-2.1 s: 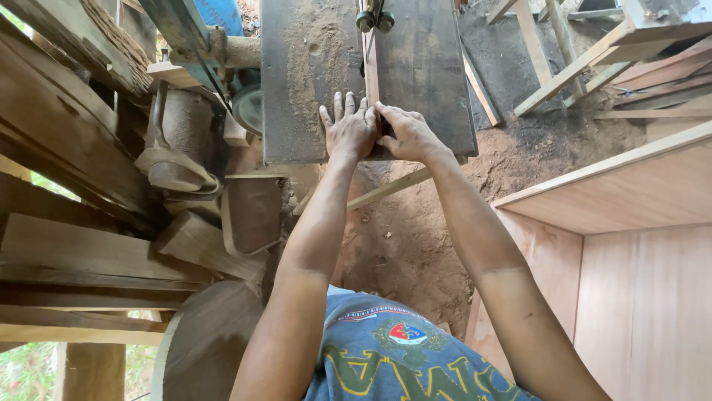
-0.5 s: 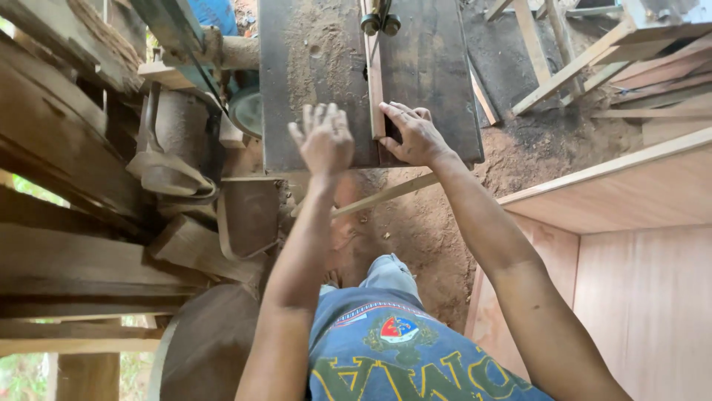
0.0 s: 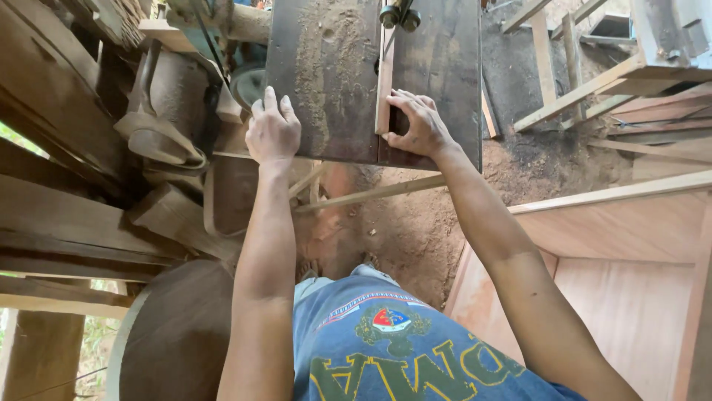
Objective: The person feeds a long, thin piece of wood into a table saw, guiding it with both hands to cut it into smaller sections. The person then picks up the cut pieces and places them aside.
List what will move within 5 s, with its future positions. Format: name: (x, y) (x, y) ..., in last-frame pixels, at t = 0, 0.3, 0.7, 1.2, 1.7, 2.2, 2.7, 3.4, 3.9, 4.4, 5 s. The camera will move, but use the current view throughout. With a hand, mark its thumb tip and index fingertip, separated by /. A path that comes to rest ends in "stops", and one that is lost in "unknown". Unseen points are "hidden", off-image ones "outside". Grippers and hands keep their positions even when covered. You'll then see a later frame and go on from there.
right hand: (391, 135)/(390, 96) (392, 132)/(393, 93) (392, 130)/(392, 91) (393, 126)/(393, 88) (393, 123)/(392, 86) (392, 122)/(392, 87) (390, 125)/(391, 94) (389, 124)/(391, 90) (388, 120)/(391, 86) (389, 118)/(392, 85) (388, 116)/(391, 81)

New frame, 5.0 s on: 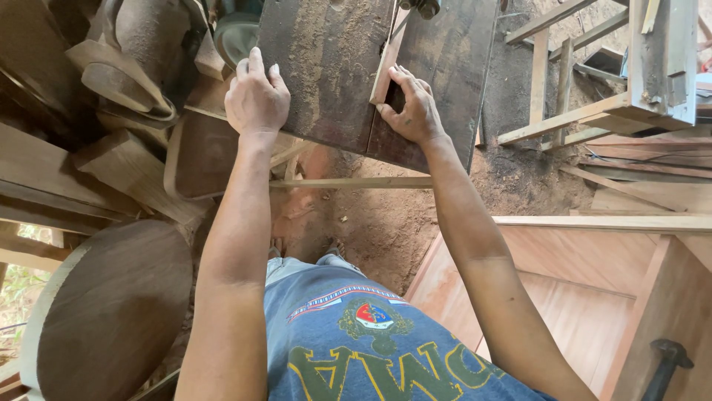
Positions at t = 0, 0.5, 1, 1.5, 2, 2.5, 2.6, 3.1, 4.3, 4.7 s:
long thin wood strip: (393, 45) (391, 43) (393, 39) (393, 39) (395, 35) (395, 29) (396, 28) (397, 23) stops
right hand: (382, 104)/(392, 67) (383, 102)/(394, 64) (384, 98)/(394, 61) (384, 94)/(395, 57) (386, 91)/(397, 53) (389, 88)/(397, 51) (388, 87)/(398, 49) (390, 83)/(399, 45) (389, 74)/(401, 35) (390, 71)/(401, 34)

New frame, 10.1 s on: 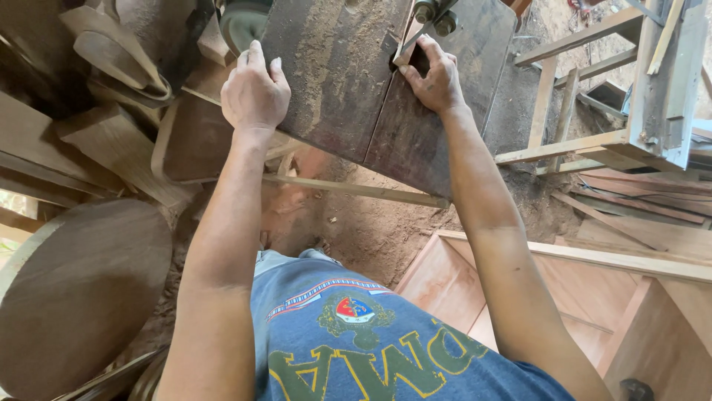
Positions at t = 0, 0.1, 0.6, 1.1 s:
long thin wood strip: (415, 22) (415, 22) (432, 0) (465, 4)
right hand: (404, 68)/(421, 36) (404, 69)/(421, 36) (418, 55)/(429, 17) (459, 59)/(477, 24)

